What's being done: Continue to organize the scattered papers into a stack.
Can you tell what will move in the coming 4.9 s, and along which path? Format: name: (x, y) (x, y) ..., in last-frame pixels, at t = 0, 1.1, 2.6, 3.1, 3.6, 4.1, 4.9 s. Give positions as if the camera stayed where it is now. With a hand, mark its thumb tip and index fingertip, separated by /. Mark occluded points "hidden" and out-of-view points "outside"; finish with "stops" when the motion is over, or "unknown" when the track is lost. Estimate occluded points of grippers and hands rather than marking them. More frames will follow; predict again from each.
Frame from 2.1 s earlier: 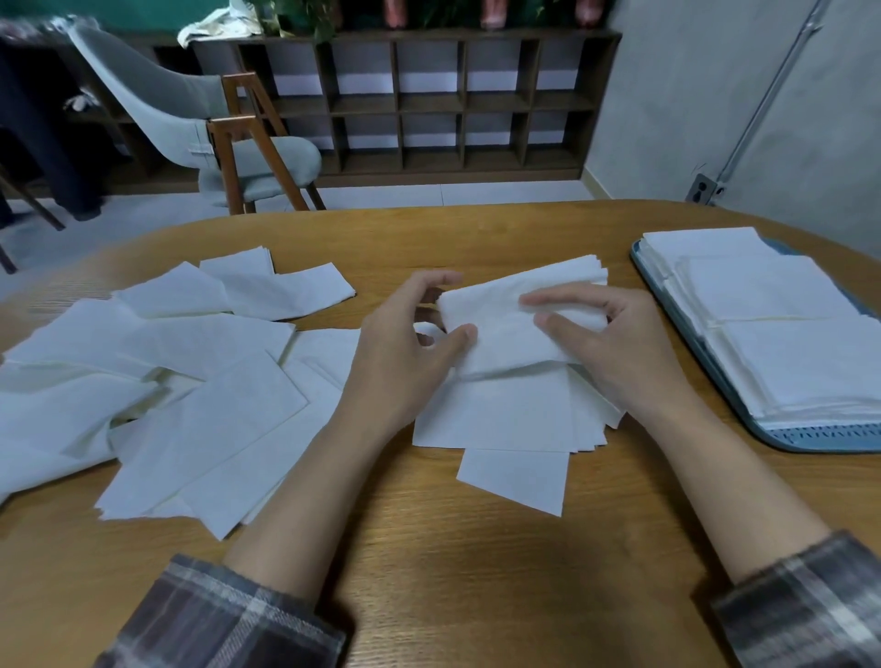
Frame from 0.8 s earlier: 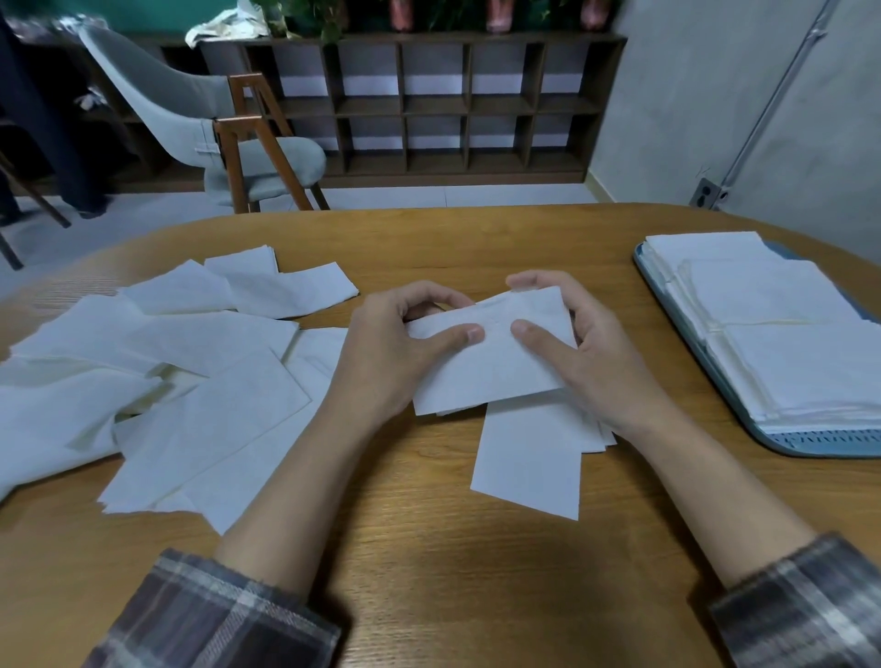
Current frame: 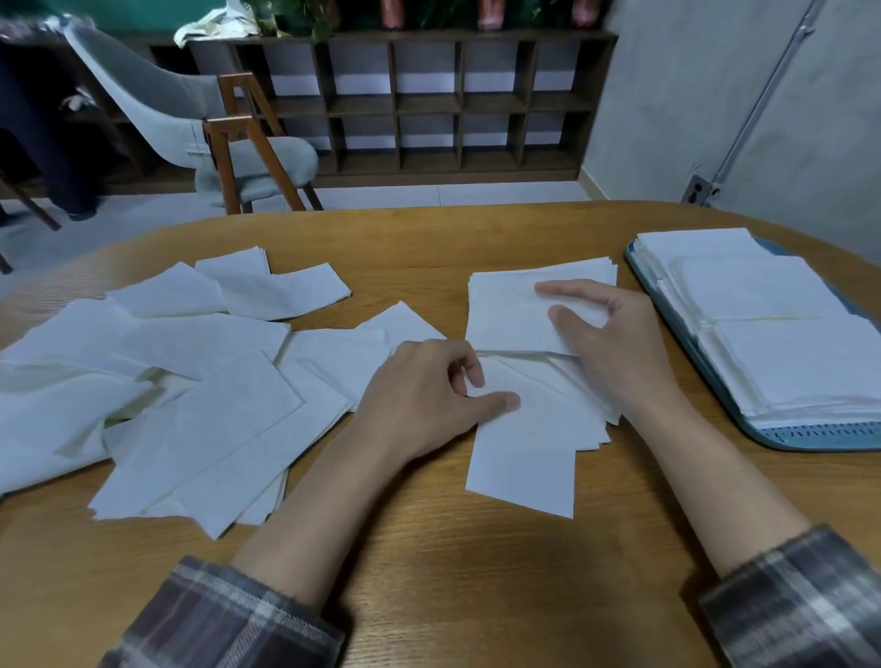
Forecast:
stack of white napkins: (540, 309) (539, 312) (508, 326) (539, 308) (534, 313) (519, 297) (510, 337)
white paper napkin: (523, 448) (504, 430) (509, 327) hidden hidden hidden hidden
white paper napkin: hidden hidden (570, 409) (570, 409) (550, 381) (522, 331) (483, 330)
left hand: (514, 396)/(474, 385) (502, 375)/(500, 347) (468, 310)/(462, 292) (511, 396)/(537, 391) (510, 370)/(518, 377) (478, 337)/(485, 326) (460, 304)/(456, 316)
right hand: (558, 307)/(538, 286) (559, 314)/(536, 289) (531, 309)/(531, 269) (558, 310)/(534, 294) (558, 313)/(533, 293) (541, 285)/(524, 304) (522, 310)/(517, 283)

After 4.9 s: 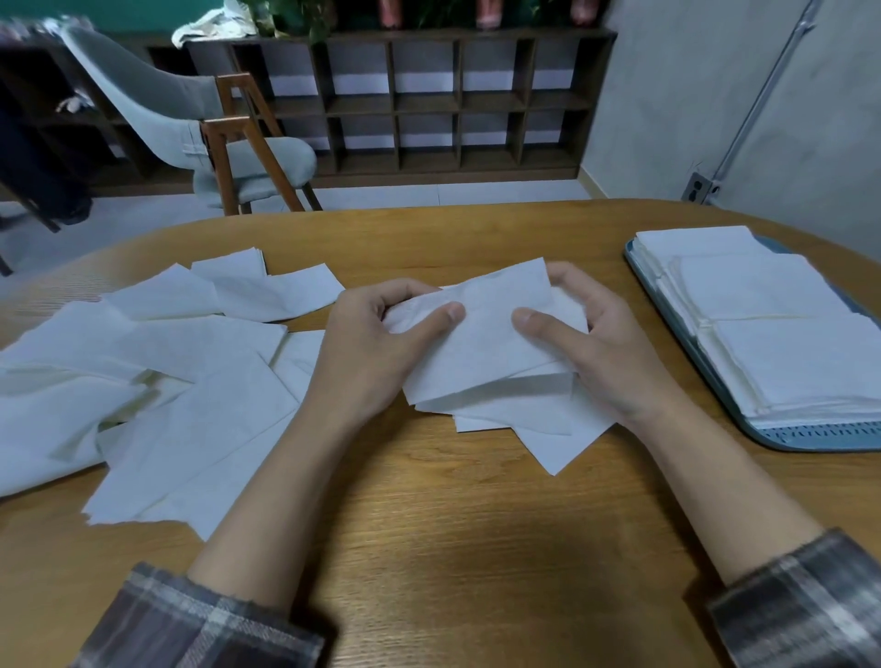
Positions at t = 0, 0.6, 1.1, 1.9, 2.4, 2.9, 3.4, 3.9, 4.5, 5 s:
stack of white napkins: (507, 337) (488, 344) (493, 321) (529, 307) (530, 296) (528, 304) (524, 311) (501, 339) (494, 343) (500, 337)
white paper napkin: (507, 404) (507, 404) (507, 404) (516, 377) (497, 315) (463, 305) (498, 351) (486, 355) (487, 354) hidden
left hand: (456, 305)/(452, 317) (468, 318)/(464, 324) (453, 305)/(431, 266) (498, 384)/(501, 384) (447, 290)/(450, 288) (396, 258)/(399, 253) (470, 318)/(471, 307) (481, 326)/(462, 296) (467, 300)/(457, 285) (453, 300)/(469, 282)
right hand: (519, 311)/(513, 283) (502, 327)/(513, 249) (519, 316)/(512, 271) (554, 308)/(542, 266) (557, 279)/(527, 290) (534, 290)/(514, 309) (545, 295)/(514, 302) (513, 325)/(498, 320) (522, 301)/(505, 305) (523, 306)/(522, 257)

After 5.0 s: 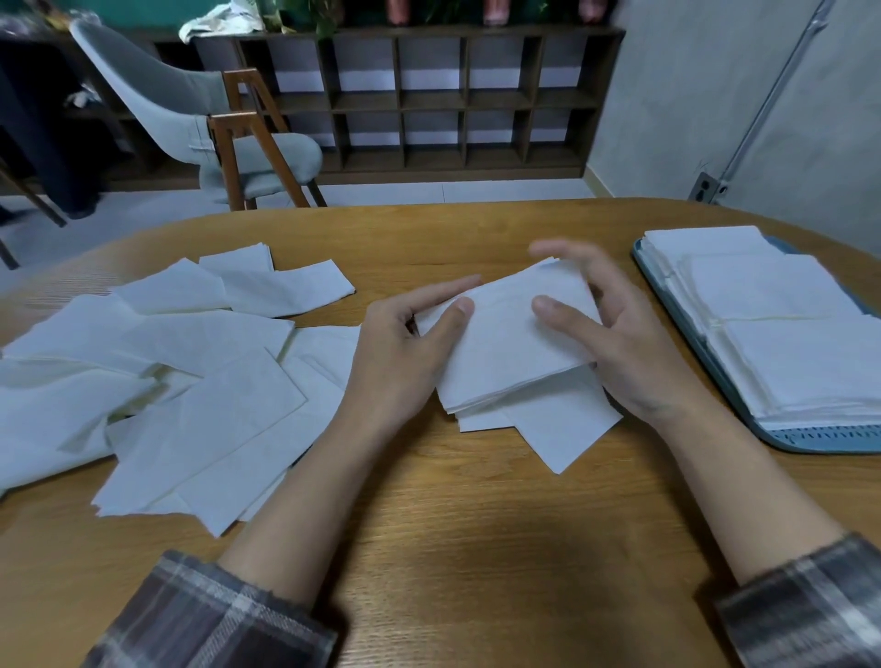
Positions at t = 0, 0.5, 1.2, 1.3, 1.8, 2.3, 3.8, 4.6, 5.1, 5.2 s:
stack of white napkins: (509, 335) (560, 298) (547, 299) (546, 299) (500, 336) (506, 330) (531, 317) (518, 310) (495, 341) (495, 342)
white paper napkin: (559, 420) (560, 408) (540, 421) (543, 421) (496, 346) hidden hidden hidden hidden hidden
white paper napkin: hidden hidden (493, 483) (493, 483) (493, 483) (493, 483) (511, 406) (513, 359) (493, 351) (493, 347)
left hand: (462, 298)/(478, 280) (512, 407)/(529, 392) (520, 406)/(506, 382) (514, 398)/(504, 390) (474, 315)/(470, 302) (472, 295)/(453, 262) (512, 413)/(511, 415) (474, 362)/(502, 367) (470, 313)/(465, 284) (470, 311)/(464, 283)
right hand: (533, 303)/(532, 255) (581, 298)/(562, 281) (574, 305)/(549, 275) (568, 302)/(547, 277) (519, 315)/(508, 304) (535, 299)/(564, 224) (554, 313)/(529, 290) (557, 281)/(521, 289) (511, 312)/(510, 270) (507, 315)/(513, 252)

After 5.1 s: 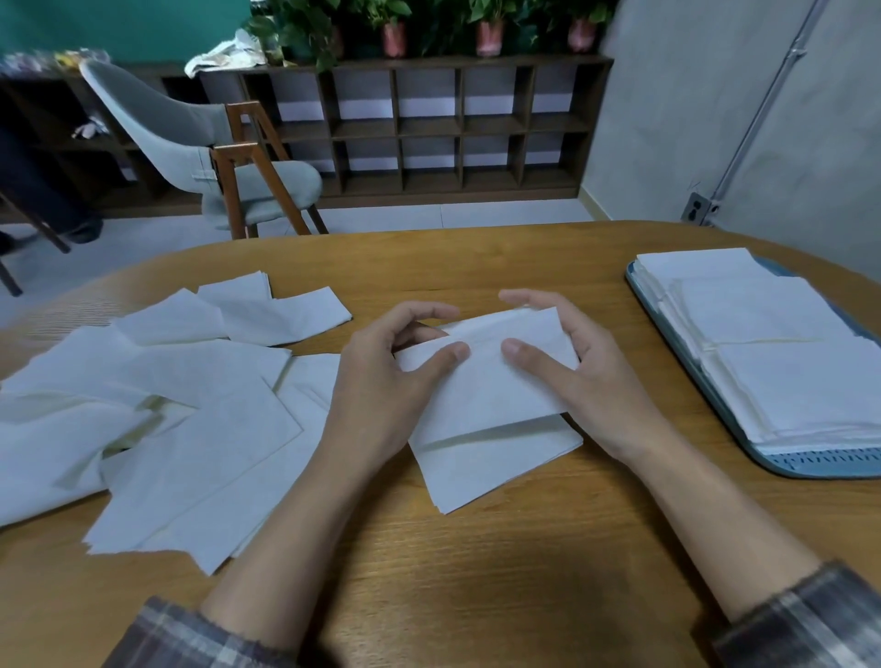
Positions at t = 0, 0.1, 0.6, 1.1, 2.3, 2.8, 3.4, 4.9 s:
stack of white napkins: (489, 369) (489, 370) (499, 353) (524, 340) (484, 384) (501, 349) (530, 336) (509, 353)
white paper napkin: (493, 457) (493, 457) (493, 457) (513, 439) (479, 396) hidden hidden hidden
white paper napkin: hidden hidden hidden hidden (503, 460) (503, 460) (510, 454) (493, 399)
left hand: (464, 342)/(458, 313) (463, 340)/(457, 312) (469, 336)/(449, 297) (545, 486)/(529, 448) (469, 345)/(464, 334) (468, 334)/(447, 300) (495, 420)/(487, 404) (478, 360)/(475, 361)
right hand: (504, 341)/(502, 299) (500, 344)/(505, 282) (525, 332)/(549, 260) (545, 337)/(527, 312) (494, 367)/(497, 284) (529, 329)/(558, 247) (553, 337)/(531, 308) (513, 336)/(496, 343)

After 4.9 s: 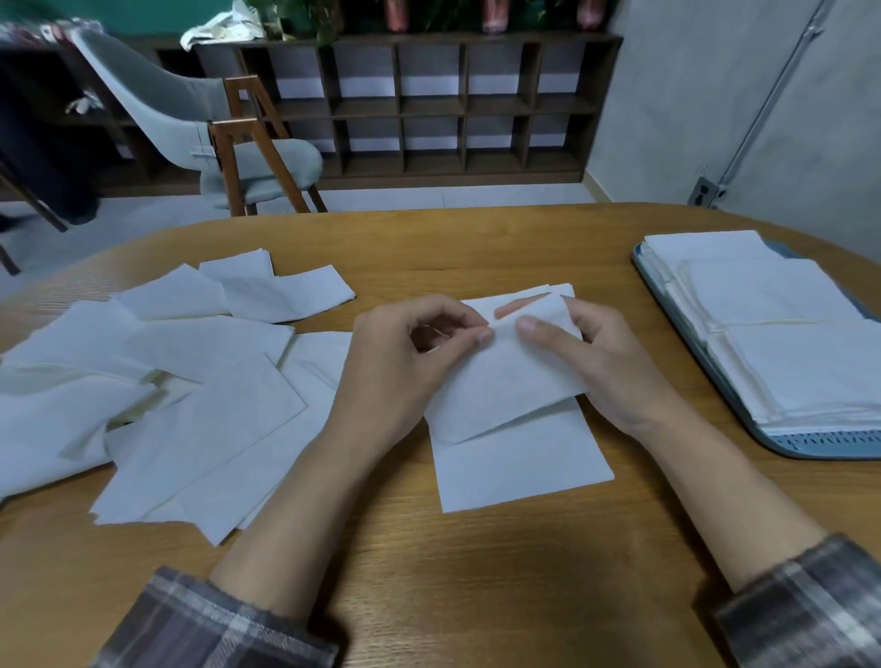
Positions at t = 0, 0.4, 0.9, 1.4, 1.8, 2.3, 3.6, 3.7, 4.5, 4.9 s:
stack of white napkins: (516, 331) (491, 361) (499, 340) (530, 323) (514, 327) (494, 362) (537, 320) (539, 319) (541, 305) (510, 312)
white paper napkin: (520, 459) (520, 459) (520, 459) (526, 464) (514, 409) (489, 356) hidden hidden hidden hidden
white paper napkin: (342, 364) (342, 364) (342, 364) (342, 364) (342, 364) hidden (335, 363) (345, 364) (503, 369) (495, 372)
left hand: (485, 336)/(482, 338) (473, 327)/(464, 322) (469, 305)/(460, 278) (536, 438)/(526, 395) (509, 376)/(509, 378) (467, 326)/(454, 289) (419, 352)/(387, 327) (430, 351)/(404, 330) (506, 376)/(502, 379) (494, 335)/(496, 364)
right hand: (521, 312)/(503, 320) (506, 333)/(492, 309) (538, 299)/(550, 240) (554, 316)/(534, 289) (541, 284)/(516, 302) (513, 328)/(503, 290) (558, 315)/(542, 296) (559, 313)/(542, 296) (564, 302)/(540, 290) (550, 339)/(515, 308)

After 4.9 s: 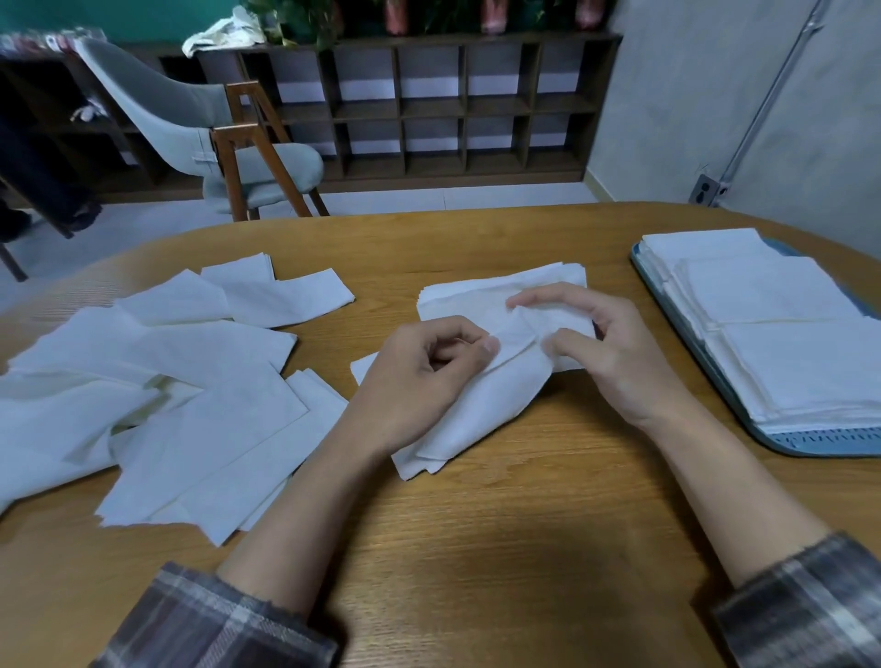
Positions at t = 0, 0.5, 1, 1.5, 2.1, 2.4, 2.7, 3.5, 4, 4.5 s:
stack of white napkins: (507, 314) (523, 316) (494, 348) (500, 340) (544, 317) (549, 313) (549, 314) (517, 325) (490, 347) (490, 324)
white paper napkin: (489, 375) (490, 337) (490, 355) hidden hidden hidden hidden hidden hidden hidden
white paper napkin: hidden (441, 440) (441, 440) (441, 440) (476, 404) (487, 400) (491, 404) (480, 346) (486, 344) hidden
left hand: (491, 337)/(492, 365) (467, 322)/(450, 301) (477, 340)/(464, 318) (470, 318)/(453, 287) (457, 399)/(466, 358) (485, 398)/(483, 385) (522, 441)/(508, 412) (474, 330)/(468, 304) (471, 327)/(455, 292) (458, 309)/(427, 267)
right hand: (547, 340)/(511, 310) (538, 304)/(530, 296) (514, 326)/(510, 281) (534, 310)/(541, 250) (568, 313)/(548, 291) (572, 309)/(552, 287) (572, 310)/(551, 289) (527, 312)/(522, 316) (513, 326)/(504, 304) (522, 312)/(545, 246)

